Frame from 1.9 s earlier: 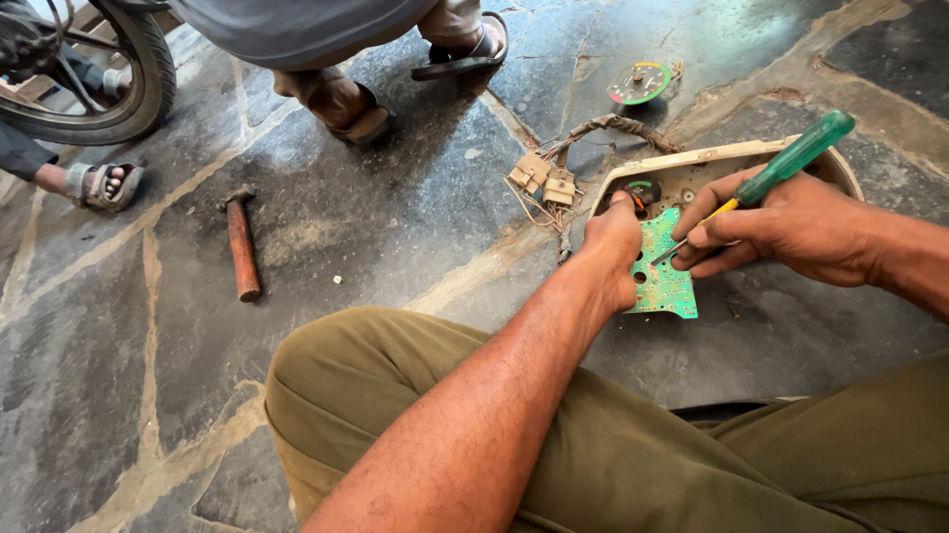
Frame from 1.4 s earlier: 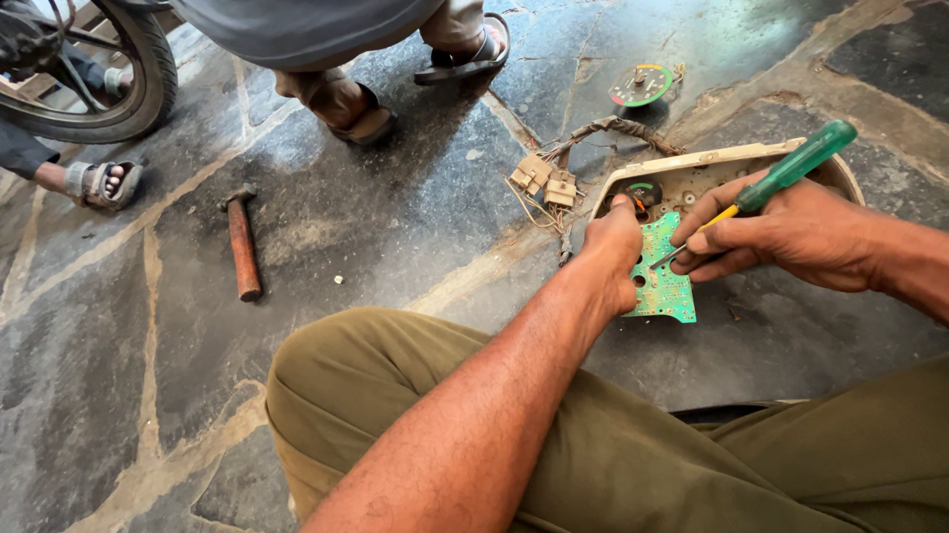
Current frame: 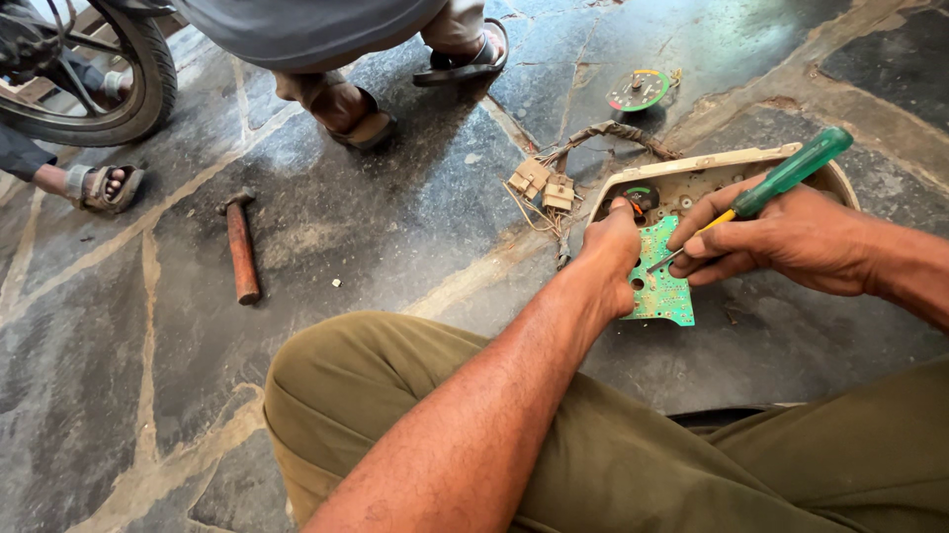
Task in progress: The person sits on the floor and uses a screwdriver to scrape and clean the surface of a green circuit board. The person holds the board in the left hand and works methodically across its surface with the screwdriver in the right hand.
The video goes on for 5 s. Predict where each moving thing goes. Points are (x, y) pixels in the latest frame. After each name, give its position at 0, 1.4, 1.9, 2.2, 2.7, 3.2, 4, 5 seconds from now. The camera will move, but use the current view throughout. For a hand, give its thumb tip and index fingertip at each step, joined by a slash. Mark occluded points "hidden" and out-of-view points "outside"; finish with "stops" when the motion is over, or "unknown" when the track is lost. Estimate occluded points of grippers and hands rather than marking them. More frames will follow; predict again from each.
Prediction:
green circuit board: (658, 277) (665, 261) (659, 267) (662, 266) (659, 265) (674, 248) (669, 263) (664, 279)
green-handled screwdriver: (750, 203) (768, 175) (797, 155) (777, 176) (783, 154) (790, 142) (780, 156) (756, 194)
left hand: (619, 195)/(636, 221) (617, 188)/(639, 217) (617, 192)/(671, 211) (621, 188)/(664, 208) (614, 188)/(665, 206) (654, 188)/(697, 198) (636, 190)/(668, 210) (648, 212)/(662, 227)
right hand: (694, 238)/(678, 244) (708, 195)/(685, 208) (726, 167)/(707, 169) (712, 207)/(691, 198) (719, 178)/(706, 176) (729, 157)/(717, 165) (714, 202)/(700, 191) (699, 249)/(692, 242)

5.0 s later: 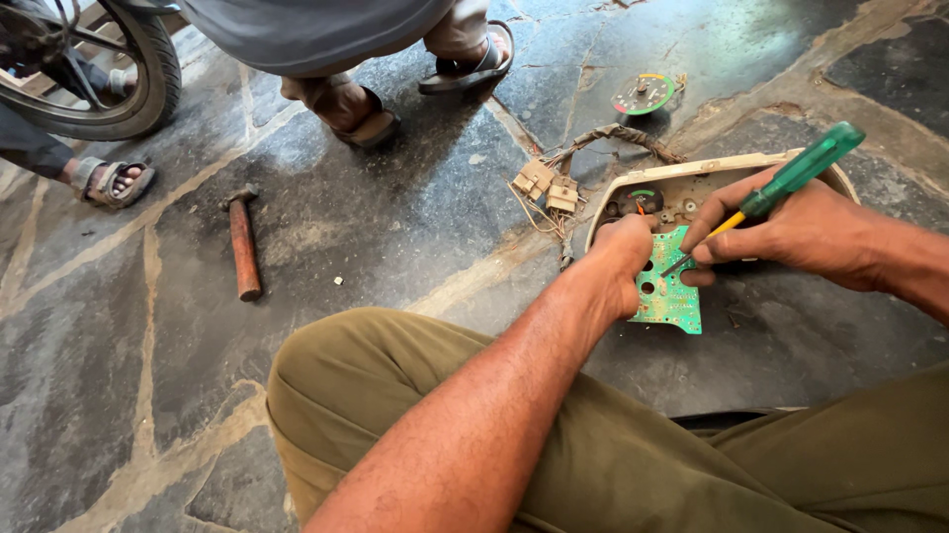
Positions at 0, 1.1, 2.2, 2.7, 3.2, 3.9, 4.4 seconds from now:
green-handled screwdriver: (761, 201) (752, 207) (760, 202) (749, 204) (747, 206) (744, 211) (753, 201)
right hand: (703, 254)/(696, 247) (688, 253)/(684, 254) (698, 245)/(693, 229) (684, 241)/(694, 246) (685, 242)/(689, 250) (686, 247)/(689, 241) (691, 237)/(693, 246)

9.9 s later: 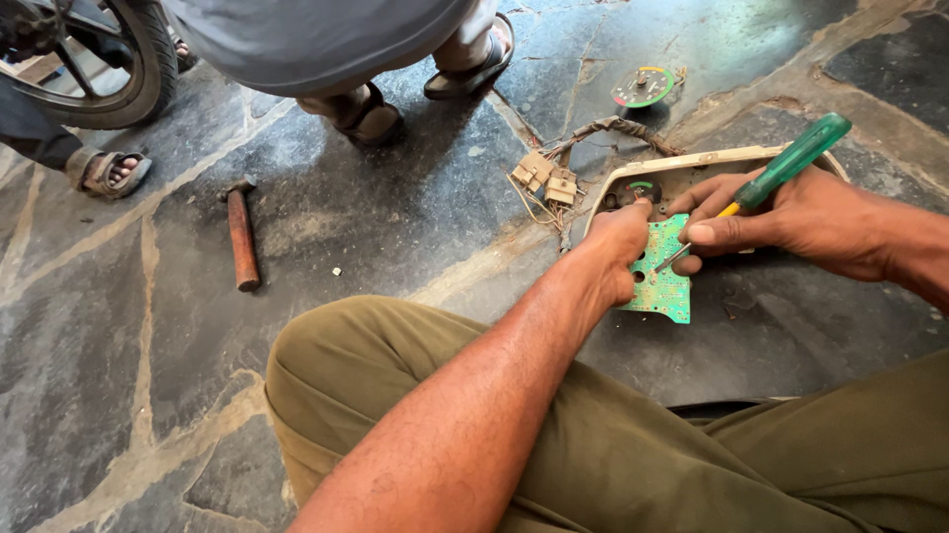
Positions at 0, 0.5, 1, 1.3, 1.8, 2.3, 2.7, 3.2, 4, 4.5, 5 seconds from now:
right hand: (687, 235)/(694, 238) (696, 229)/(693, 239) (684, 235)/(691, 239) (681, 238)/(692, 243) (695, 219)/(694, 226) (681, 233)/(691, 239) (679, 239)/(688, 245) (694, 220)/(692, 231) (677, 229)/(691, 242) (675, 243)/(683, 246) (693, 209)/(687, 225)

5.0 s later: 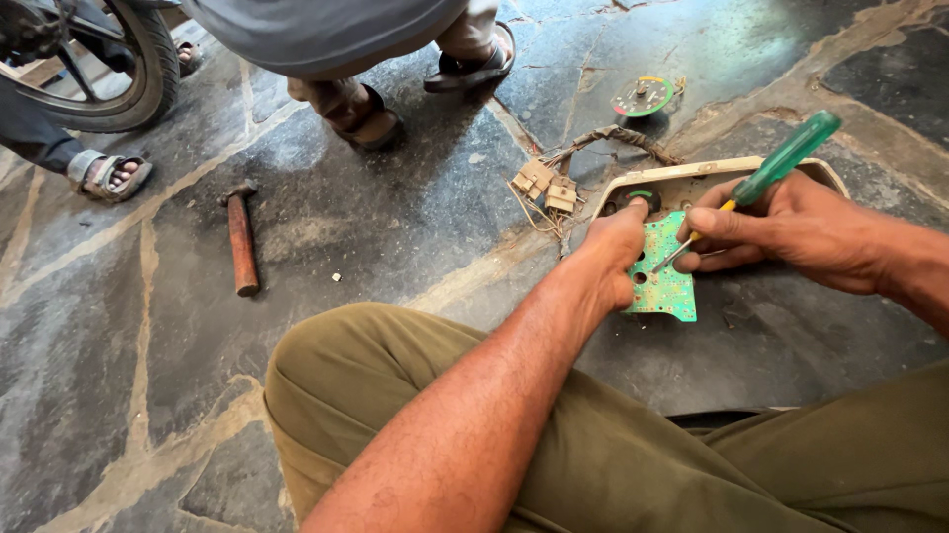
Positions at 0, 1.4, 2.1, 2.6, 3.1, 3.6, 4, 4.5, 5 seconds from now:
right hand: (693, 217)/(686, 233) (695, 221)/(686, 240) (687, 231)/(679, 247) (701, 202)/(687, 223) (697, 219)/(680, 231) (706, 207)/(686, 222) (711, 207)/(695, 228) (703, 231)/(689, 241) (697, 234)/(688, 244)

